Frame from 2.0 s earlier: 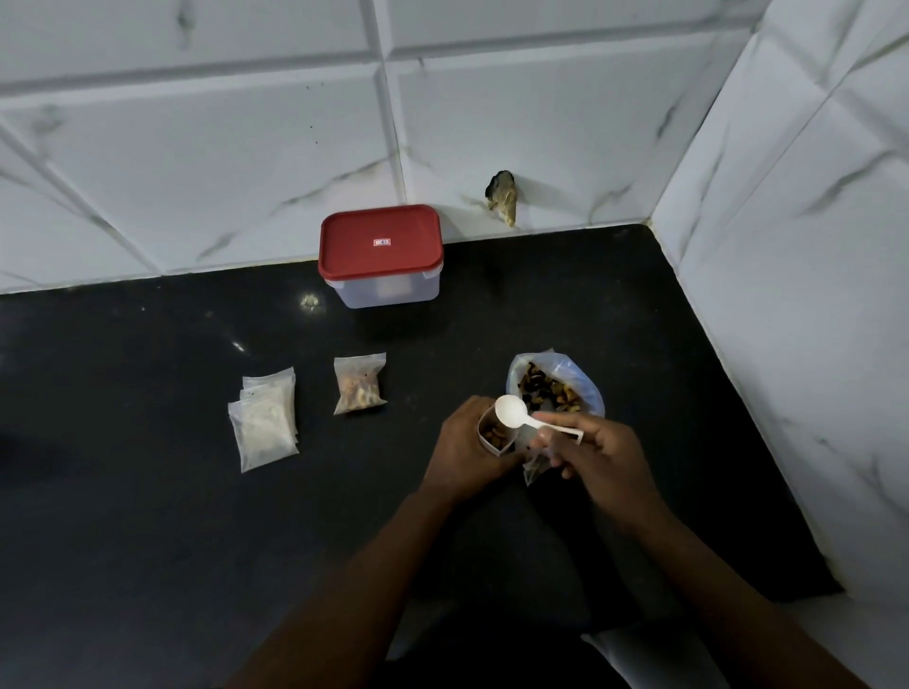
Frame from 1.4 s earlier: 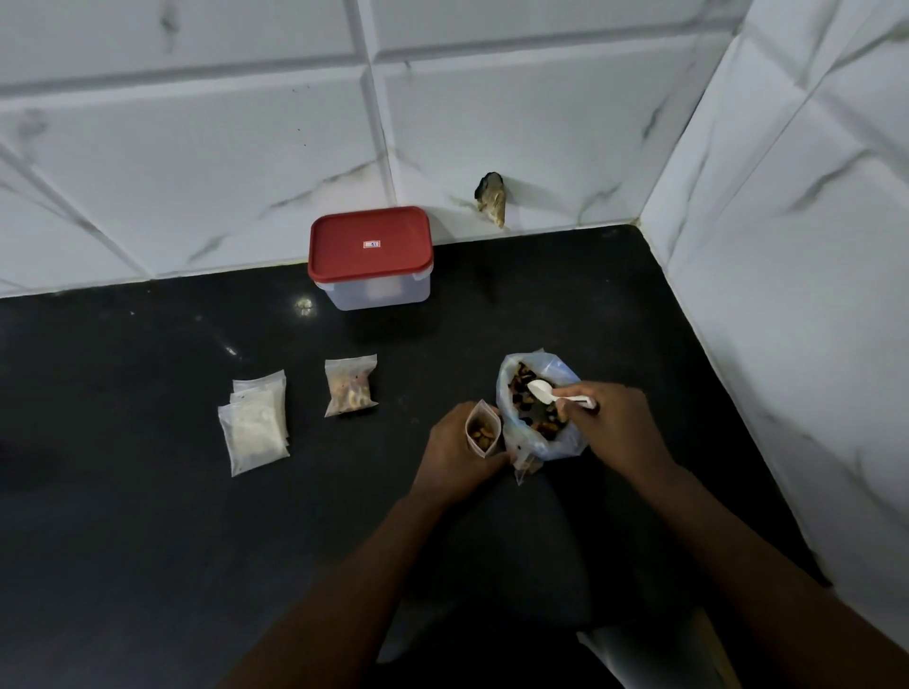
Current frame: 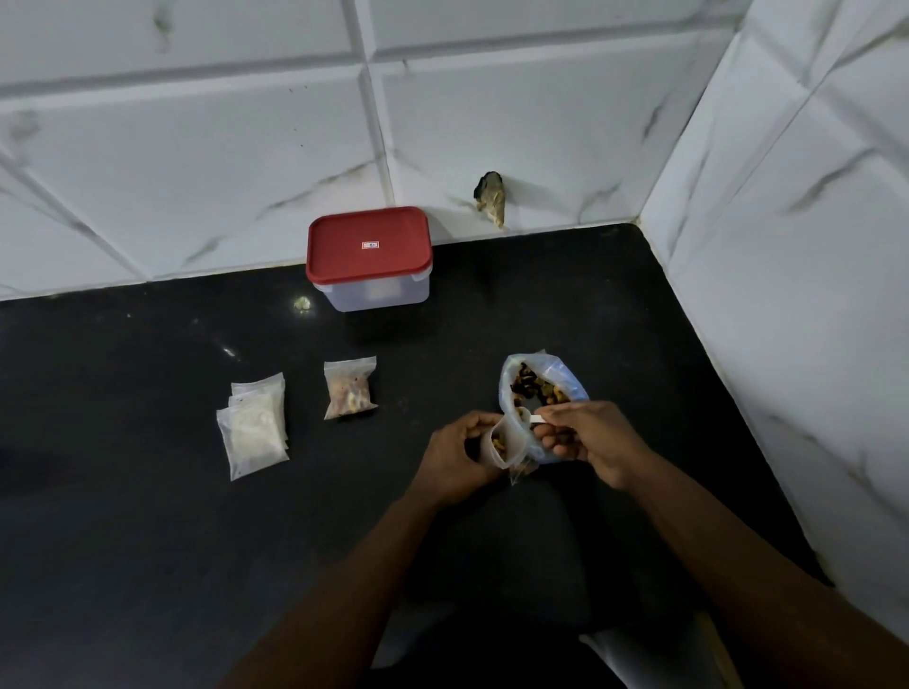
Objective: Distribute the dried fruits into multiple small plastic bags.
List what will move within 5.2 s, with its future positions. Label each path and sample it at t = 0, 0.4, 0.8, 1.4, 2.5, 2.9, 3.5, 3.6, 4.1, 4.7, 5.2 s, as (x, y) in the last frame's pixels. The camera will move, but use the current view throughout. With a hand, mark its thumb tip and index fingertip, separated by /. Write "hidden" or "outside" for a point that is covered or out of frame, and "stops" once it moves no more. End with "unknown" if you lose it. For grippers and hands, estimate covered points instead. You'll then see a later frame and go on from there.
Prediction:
white plastic spoon: (535, 418) (542, 408) (552, 406) (512, 436) (546, 402) (537, 405) (558, 401) (548, 410) (520, 438) (564, 415) (548, 421)
small clear zip bag: (497, 446) (501, 449) (495, 441) (491, 447) (482, 441) (483, 440) (487, 438) (489, 440) (495, 447) (490, 445) (471, 449)
left hand: (512, 469)/(504, 423) (521, 472)/(511, 423) (510, 464)/(502, 425) (513, 466)/(499, 420) (514, 471)/(504, 423) (512, 471)/(505, 421) (518, 454)/(502, 418) (520, 455)/(503, 418) (531, 452)/(507, 422) (508, 476)/(504, 425) (492, 469)/(488, 428)
right hand: (546, 414)/(536, 417) (554, 410)/(545, 412) (571, 410)/(557, 408) (530, 447)/(512, 432) (547, 414)/(543, 401) (551, 406)/(541, 405) (577, 407)/(562, 406) (568, 413)/(551, 412) (534, 456)/(523, 436) (580, 423)/(569, 415) (547, 445)/(562, 434)

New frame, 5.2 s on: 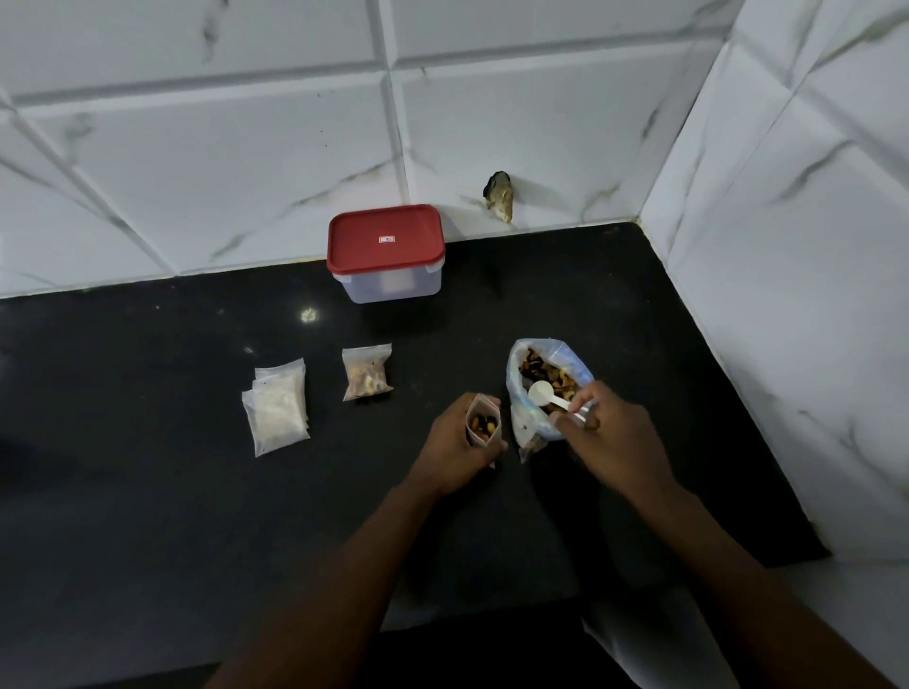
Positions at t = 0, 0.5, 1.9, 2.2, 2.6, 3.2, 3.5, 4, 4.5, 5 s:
small clear zip bag: (483, 423) (467, 426) (366, 433) (369, 412) (370, 397) stops
small clear zip bag: (276, 419) (276, 419) (276, 419) (276, 419) (276, 419) (276, 419) (276, 419) (284, 415) (294, 388) (380, 392)
left hand: (503, 443)/(499, 405) (502, 424)/(472, 420) (345, 410)/(353, 419) (344, 392)/(353, 399) (341, 382)/(344, 383) (334, 377)/(333, 374) (293, 397)/(293, 393) (248, 414)/(244, 405) (290, 399)/(273, 357) (400, 421)/(375, 360)
right hand: (555, 418)/(569, 407) (479, 448)/(483, 431) (380, 405)/(379, 409) (377, 385)/(379, 387) (377, 371)/(379, 371) (380, 360)/(388, 348) (317, 387)/(318, 383) (282, 408)/(297, 390) (294, 372)/(298, 366) (400, 377)/(395, 391)

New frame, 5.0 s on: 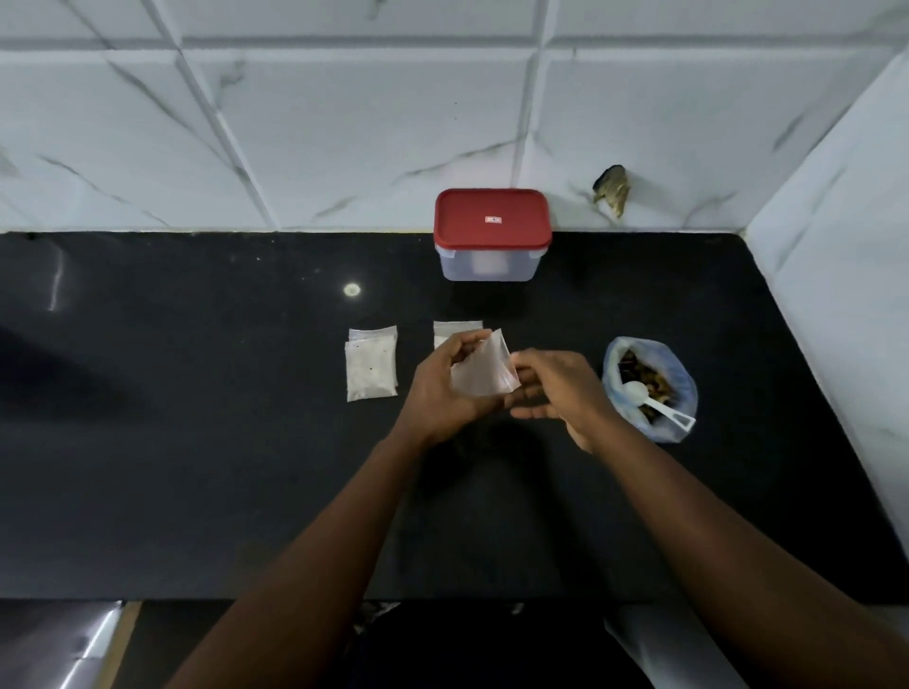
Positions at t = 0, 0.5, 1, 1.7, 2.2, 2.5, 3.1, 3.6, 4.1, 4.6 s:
white plastic spoon: (653, 403) hidden hidden (651, 403) (664, 387) (682, 398) (673, 413) (671, 408) (653, 404) (647, 403)
small clear zip bag: (484, 368) (589, 397) (618, 395) (613, 392) (628, 406) (630, 407) (637, 414) stops
left hand: (509, 399)/(487, 336) (594, 425)/(585, 374) (615, 408)/(598, 381) (621, 425)/(578, 381) (628, 437)/(598, 396) (634, 441)/(600, 399) (640, 452)/(610, 405) (639, 452)/(609, 406) (635, 453)/(610, 405) (626, 450)/(611, 406)
right hand: (513, 356)/(503, 369) (571, 392)/(575, 383) (594, 391)/(609, 386) (669, 421)/(685, 407) (684, 409)/(688, 400) (686, 420)/(690, 401) (682, 423)/(678, 421) (688, 415)/(683, 403) (676, 406)/(669, 400) (669, 406)/(663, 408)

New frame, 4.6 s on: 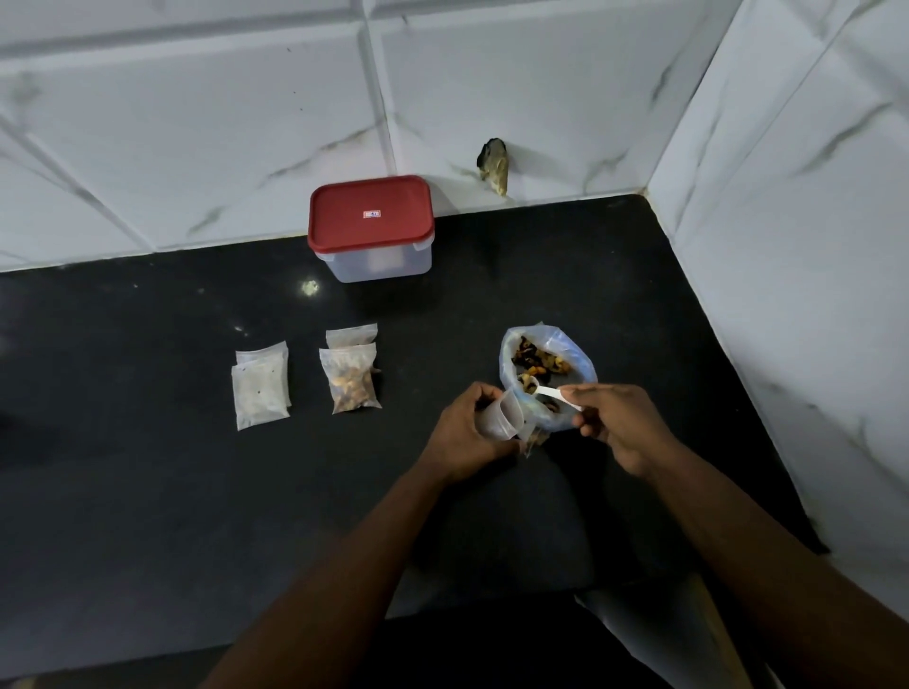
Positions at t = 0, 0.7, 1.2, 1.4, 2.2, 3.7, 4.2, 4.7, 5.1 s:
white plastic spoon: (545, 391) (552, 382) (552, 376) (534, 387) (519, 403) (547, 388) (535, 365) (531, 355) (544, 381)
small clear zip bag: (501, 418) (495, 418) (490, 407) (487, 404) (487, 404) (493, 388) stops
left hand: (522, 445)/(506, 400) (513, 440)/(499, 395) (517, 437)/(499, 386) (518, 430)/(496, 377) (513, 432)/(497, 386) (518, 412)/(506, 368) stops
right hand: (562, 394)/(559, 396) (581, 392)/(571, 388) (584, 382)/(573, 381) (571, 391)/(555, 389) (542, 417)/(537, 401) (548, 400)/(548, 390) (547, 385)/(540, 383) (543, 364)/(539, 366) (553, 391)/(549, 383)

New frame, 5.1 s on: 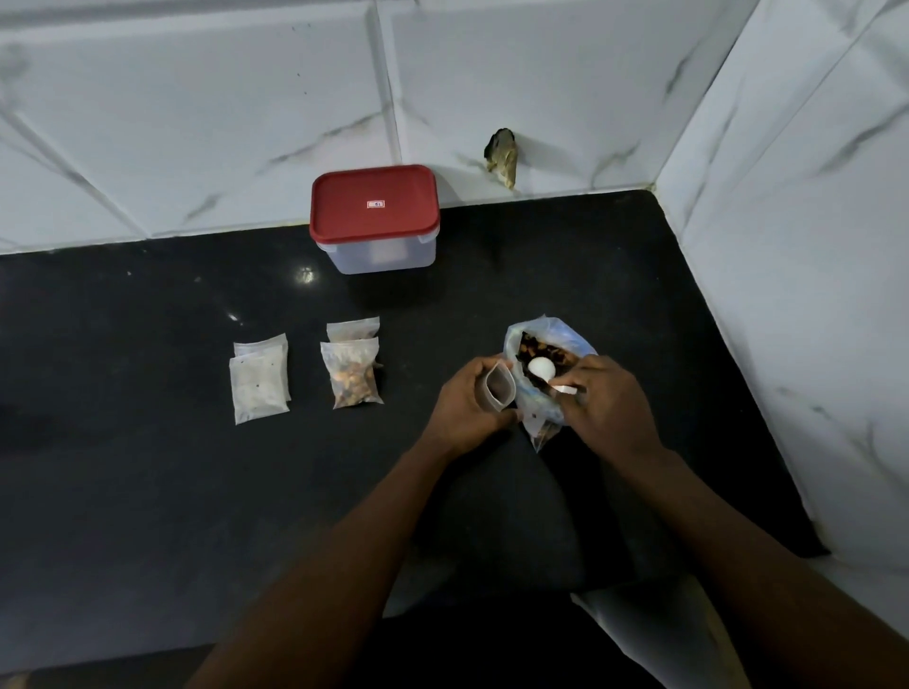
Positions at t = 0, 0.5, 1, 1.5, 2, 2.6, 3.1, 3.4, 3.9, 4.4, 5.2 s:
white plastic spoon: (550, 379) (568, 378) (540, 383) (536, 372) (540, 366) (536, 368) (506, 394) (529, 381) (572, 367) (529, 353) (529, 367)
right hand: (559, 389)/(555, 381) (571, 388)/(568, 378) (551, 389)/(543, 380) (556, 381)/(551, 373) (560, 376)/(552, 368) (567, 375)/(554, 364) (525, 415)/(513, 400) (552, 395)/(546, 382) (582, 383)/(581, 370) (539, 365)/(532, 369) (535, 373)/(526, 380)

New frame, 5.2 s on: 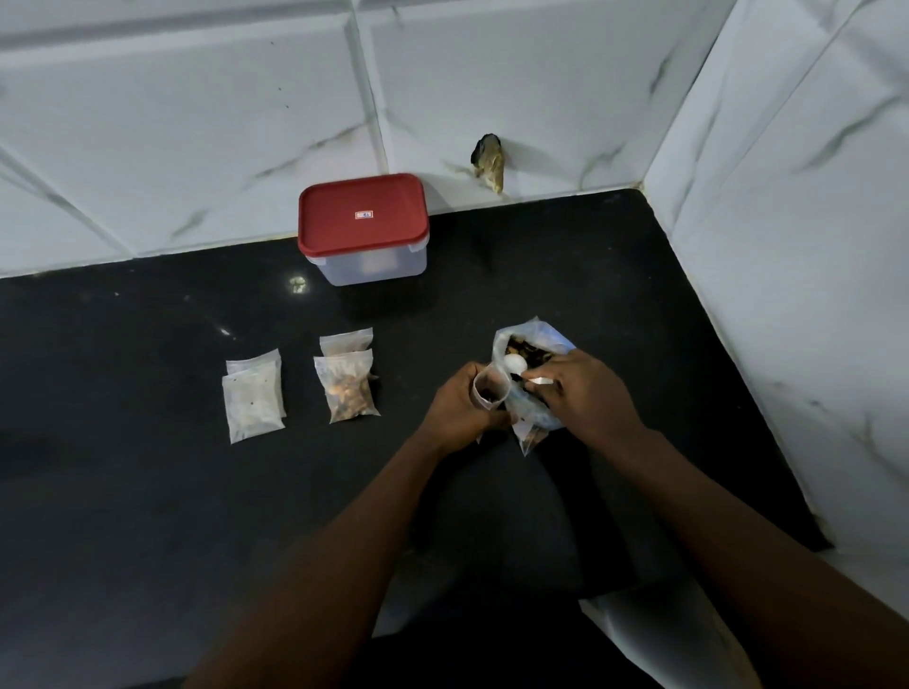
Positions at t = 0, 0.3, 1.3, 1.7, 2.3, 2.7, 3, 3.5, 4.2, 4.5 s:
white plastic spoon: (525, 374) (552, 368) (532, 384) (534, 372) (553, 363) (506, 395) (500, 398) (543, 377) (572, 369) (564, 363)
right hand: (531, 379)/(522, 386) (566, 379)/(559, 368) (547, 385)/(538, 381) (551, 378)/(542, 373) (580, 371)/(566, 365) (530, 405)/(520, 390) (533, 413)/(518, 397) (565, 396)/(561, 378) (569, 390)/(572, 379) (558, 388)/(562, 374)

